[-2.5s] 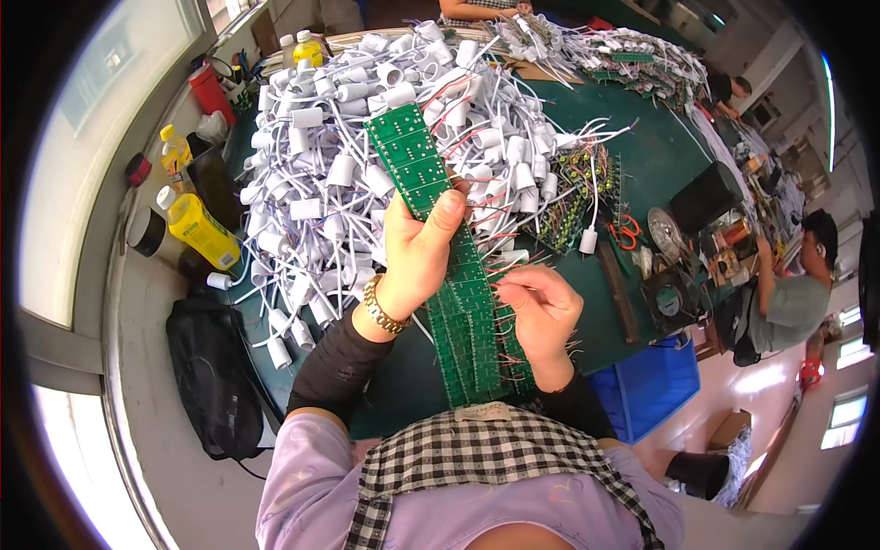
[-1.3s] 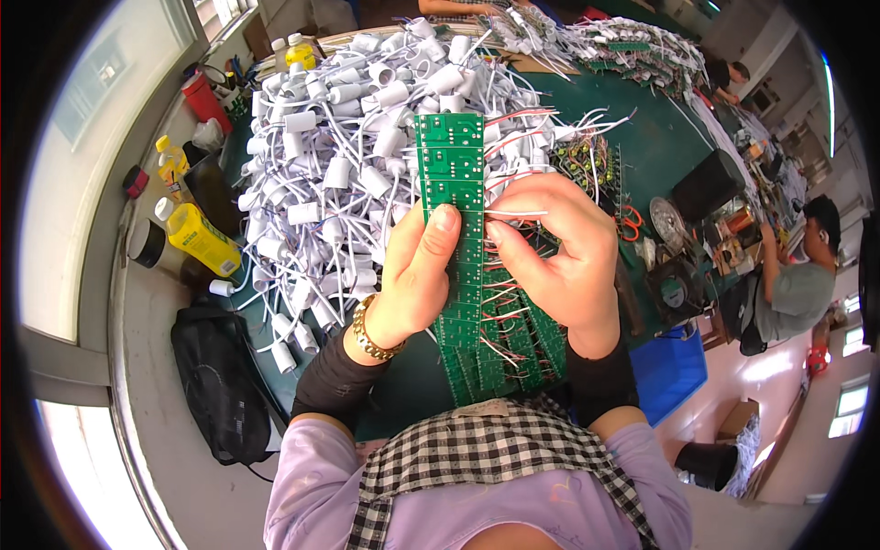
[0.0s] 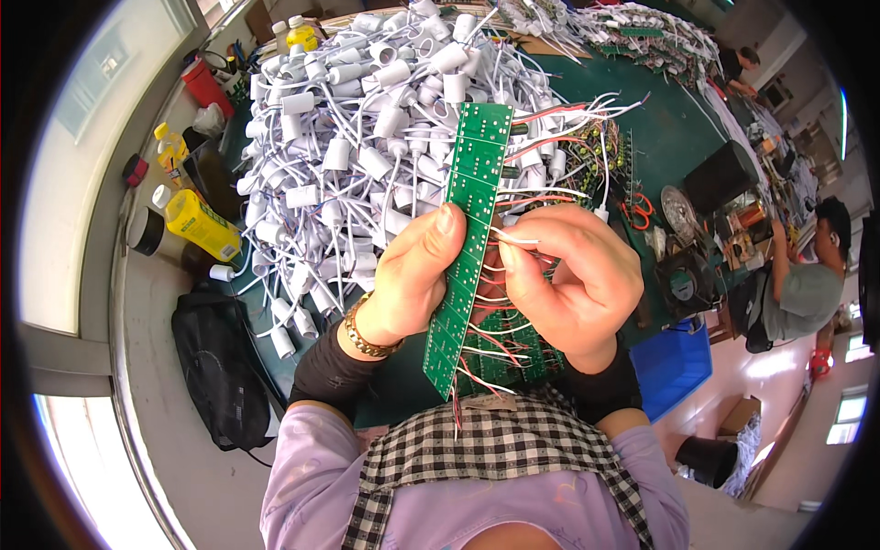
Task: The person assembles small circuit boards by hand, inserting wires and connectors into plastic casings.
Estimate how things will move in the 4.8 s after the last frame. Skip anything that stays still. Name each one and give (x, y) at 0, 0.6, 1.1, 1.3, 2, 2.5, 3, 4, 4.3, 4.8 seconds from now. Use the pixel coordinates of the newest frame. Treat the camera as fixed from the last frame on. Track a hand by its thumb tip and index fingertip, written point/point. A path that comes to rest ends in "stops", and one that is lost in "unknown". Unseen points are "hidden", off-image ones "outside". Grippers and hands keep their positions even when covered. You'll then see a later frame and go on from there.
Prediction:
green circuit board strip with red and white wires: (467, 245) (466, 245) (461, 247) (458, 246) (456, 246) (467, 251) (472, 257) (477, 254) (472, 253) (478, 259)
left hand: (435, 207)/(499, 232) (443, 211)/(506, 221) (443, 227)/(496, 235) (436, 223)/(489, 234) (425, 226)/(483, 225) (434, 226)/(495, 235) (446, 212)/(500, 240) (452, 215)/(501, 241) (450, 197)/(505, 231) (450, 212)/(505, 237)
right hand: (508, 239)/(515, 230) (504, 251)/(509, 238) (503, 253)/(508, 244) (501, 253)/(506, 243) (500, 249)/(503, 241) (501, 261)/(508, 247) (516, 253)/(524, 240) (514, 249)/(529, 241) (511, 252)/(524, 244) (521, 252)/(529, 244)

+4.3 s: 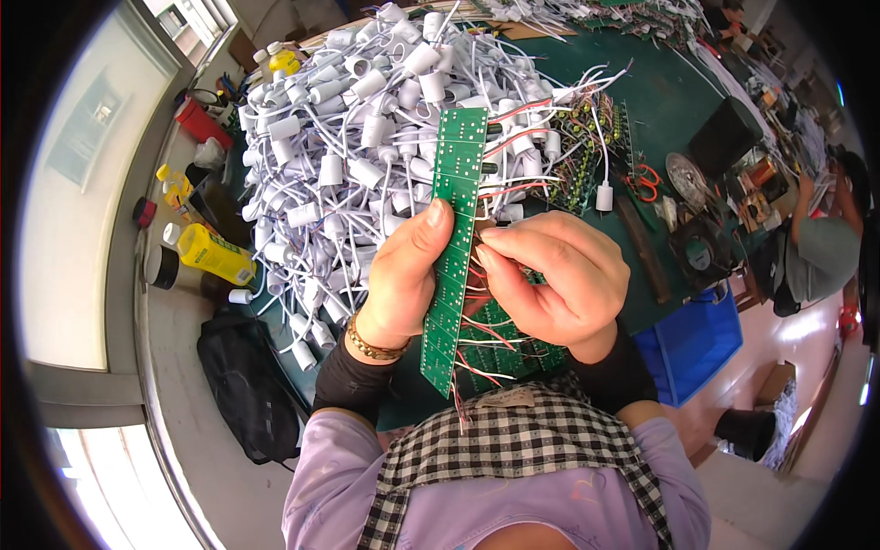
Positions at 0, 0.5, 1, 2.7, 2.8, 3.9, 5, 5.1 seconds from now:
green circuit board strip with red and white wires: (452, 250) (459, 255) (464, 256) (450, 251) (449, 252) (468, 273) (477, 281) (474, 277)
left hand: (424, 198)/(489, 223) (425, 213)/(488, 229) (441, 222)/(492, 229) (411, 204)/(481, 225) (412, 206)/(481, 225) (434, 222)/(503, 254) (457, 249)/(518, 262) (457, 247)/(514, 271)
right hand: (491, 243)/(499, 234) (501, 243)/(504, 233) (497, 248)/(502, 242) (499, 274)/(494, 253) (498, 275)/(493, 255) (502, 292)/(510, 284) (505, 305)/(509, 297) (503, 303)/(506, 293)

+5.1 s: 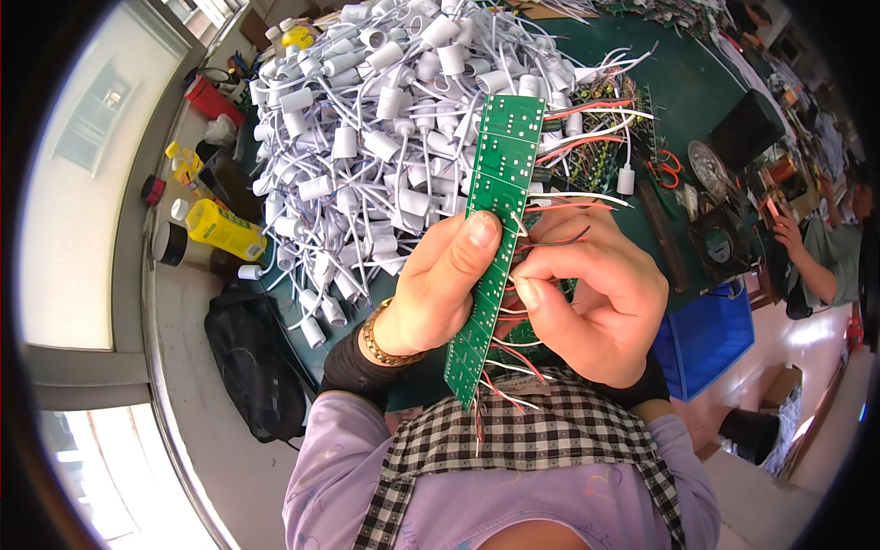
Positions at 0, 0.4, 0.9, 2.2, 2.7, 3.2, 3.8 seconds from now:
left hand: (478, 216)/(537, 246) (470, 219)/(524, 252) (499, 255)/(545, 245) (505, 187)/(516, 257) (514, 190)/(561, 245) (506, 187)/(558, 225) (502, 178)/(546, 214)
right hand: (525, 280)/(529, 268) (522, 276)/(524, 263) (561, 312)/(603, 242) (599, 250)/(584, 235) (574, 254)/(580, 239) (564, 230)/(574, 241) (552, 235)/(567, 235)

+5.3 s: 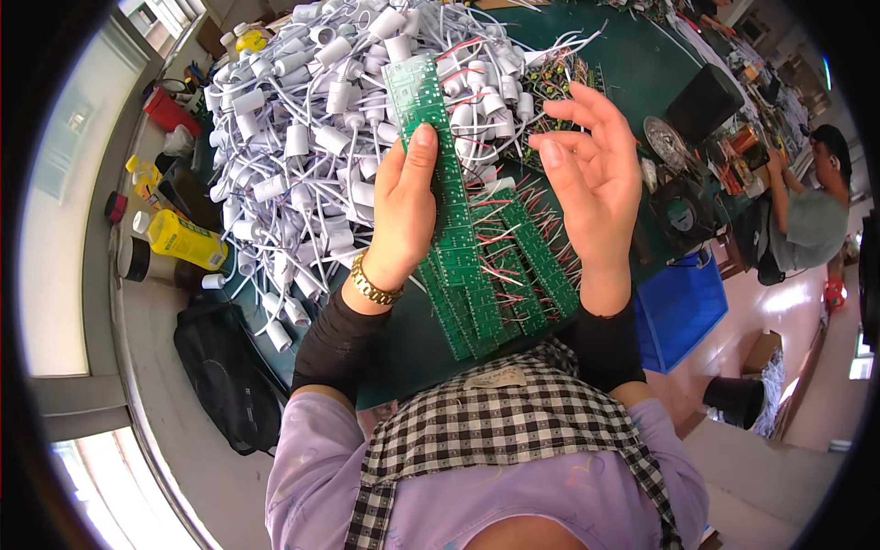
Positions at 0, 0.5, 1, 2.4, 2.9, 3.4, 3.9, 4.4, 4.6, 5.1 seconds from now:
green circuit board strip with red and white wires: (444, 192) (534, 223) (522, 252) (553, 231) stops
white plastic socket casing with cable: hidden hidden hidden (414, 267) (342, 306) hidden hidden hidden hidden hidden
dark green soldering gun: hidden hidden hidden hidden hidden hidden (725, 206) (748, 223) (737, 269) (708, 259)
left hand: (425, 128)/(458, 146) (534, 214)/(528, 192) (466, 225)/(447, 210) (476, 302)/(472, 261) (360, 312)/(357, 290) (353, 240)/(342, 237) (416, 295)/(424, 283) (397, 274)/(398, 272) stops
right hand: (540, 147)/(564, 98) (522, 256)/(529, 196) (544, 290)/(543, 252) (608, 217)/(595, 205) (615, 212)/(605, 207) (690, 261)/(687, 248) (695, 207)/(705, 212) (723, 231)/(732, 226) (723, 267)/(730, 258) (721, 260)/(721, 244)

